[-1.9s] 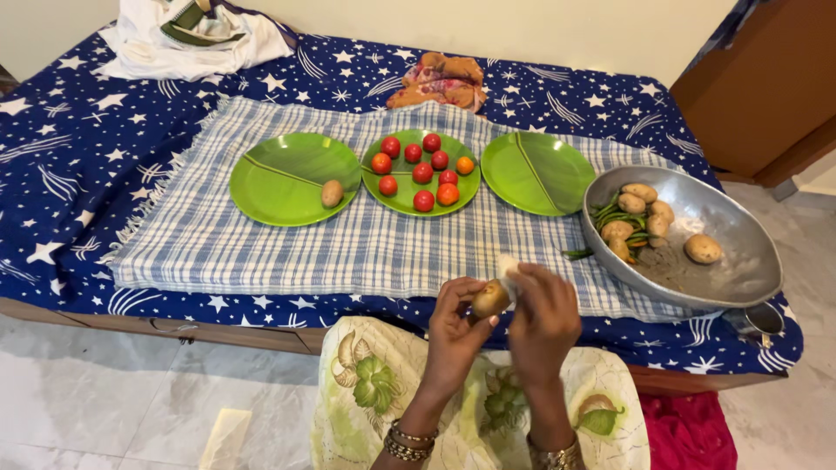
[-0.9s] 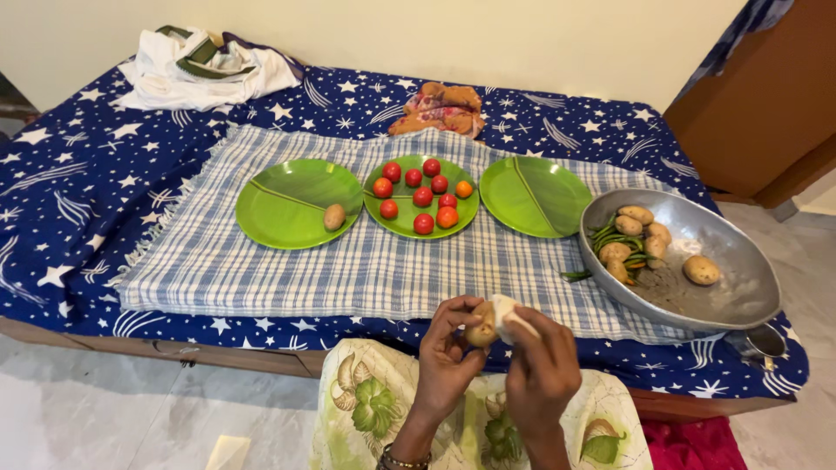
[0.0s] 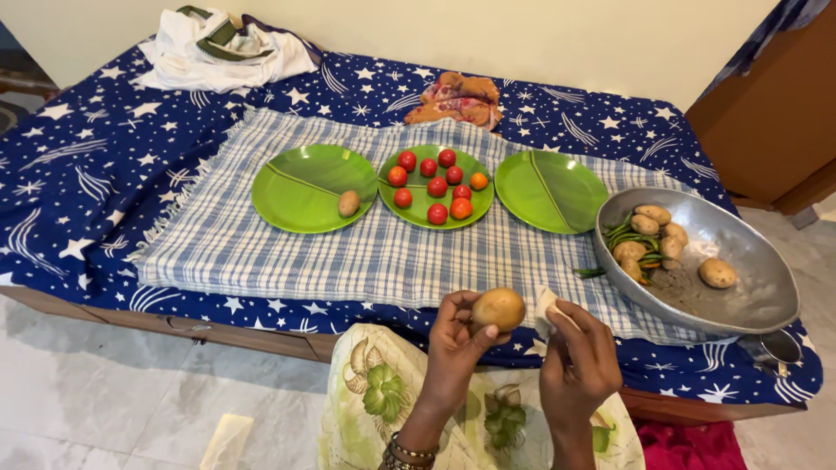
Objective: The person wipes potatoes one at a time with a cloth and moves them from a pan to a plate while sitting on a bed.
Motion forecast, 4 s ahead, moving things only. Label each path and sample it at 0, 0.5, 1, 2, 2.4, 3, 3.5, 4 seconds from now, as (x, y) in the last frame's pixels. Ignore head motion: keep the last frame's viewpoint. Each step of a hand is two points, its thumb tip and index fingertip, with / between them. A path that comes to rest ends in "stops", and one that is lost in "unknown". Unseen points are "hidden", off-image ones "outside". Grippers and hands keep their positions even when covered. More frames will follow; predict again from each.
brown potato: (499, 309) (492, 310) (508, 321) (484, 311) (483, 318) (477, 325) (477, 321) (482, 319)
small white cloth: (547, 311) (540, 309) (536, 316) (533, 310) (529, 310) (514, 315) (510, 318) (506, 318)
left hand: (494, 323)/(481, 294) (479, 315)/(484, 290) (514, 340)/(494, 297) (485, 314)/(482, 283) (483, 320)/(488, 295) (456, 305)/(487, 312) (455, 303)/(485, 305) (471, 310)/(493, 292)
right hand: (555, 332)/(551, 310) (550, 335)/(545, 313) (545, 337)/(543, 314) (539, 332)/(533, 312) (542, 333)/(535, 311) (529, 337)/(520, 313) (522, 340)/(509, 319) (515, 340)/(505, 321)

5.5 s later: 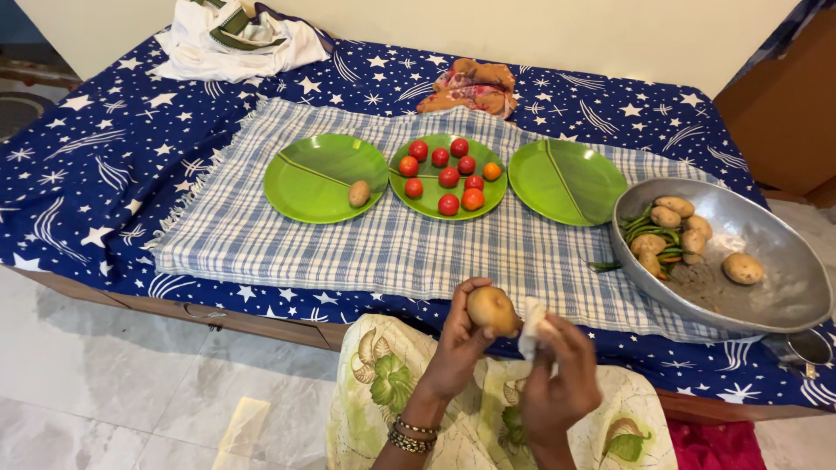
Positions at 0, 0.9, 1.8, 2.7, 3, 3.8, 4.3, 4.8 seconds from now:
brown potato: (491, 311) (501, 314) (504, 319) (497, 313) (500, 309) (514, 323) (504, 322) (495, 327)
small white cloth: (533, 326) (548, 315) (536, 315) (526, 314) (542, 312) (545, 316) (535, 312) (552, 311)
left hand: (496, 328)/(490, 279) (493, 314)/(503, 295) (491, 310)/(508, 296) (484, 306)/(503, 292) (477, 304)/(498, 288) (511, 324)/(517, 303) (479, 305)/(505, 291) (477, 304)/(507, 318)
right hand: (541, 345)/(540, 327) (559, 340)/(551, 315) (545, 341)/(536, 318) (539, 344)/(526, 321) (551, 344)/(541, 321) (551, 340)/(552, 320) (545, 337)/(538, 314) (559, 335)/(550, 313)

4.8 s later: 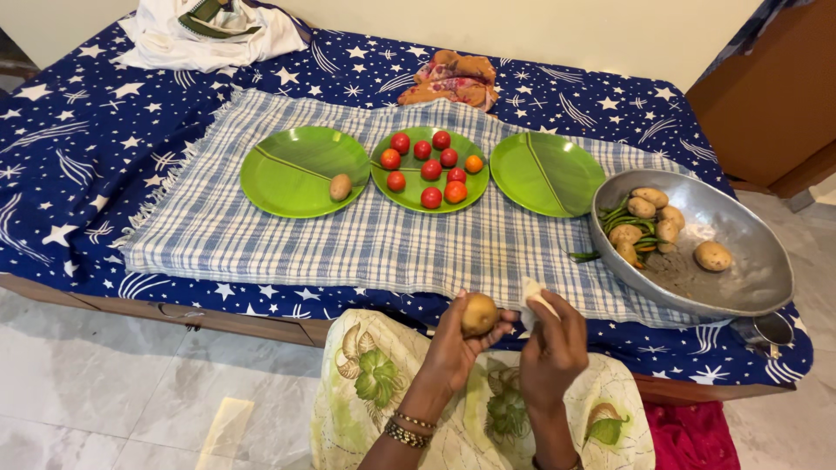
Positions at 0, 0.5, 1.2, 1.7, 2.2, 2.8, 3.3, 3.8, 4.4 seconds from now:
brown potato: (478, 315) (465, 318) (460, 312) (471, 316) (468, 315) (474, 316) (475, 315) (479, 301) (481, 307)
small white cloth: (534, 298) (488, 303) (511, 300) (507, 297) (492, 301) (486, 303) (482, 303) (495, 306) (515, 297)
left hand: (460, 292)/(490, 306) (446, 296)/(468, 300) (433, 302)/(468, 299) (450, 295)/(472, 299) (450, 294)/(466, 294) (462, 299)/(481, 284) (468, 295)/(484, 288) (469, 294)/(477, 281) (463, 295)/(468, 273)
right hand: (541, 320)/(532, 299) (498, 329)/(486, 307) (521, 325)/(509, 302) (521, 325)/(505, 301) (511, 330)/(490, 307) (494, 323)/(485, 308) (497, 330)/(484, 309) (512, 335)/(497, 312) (527, 327)/(514, 301)

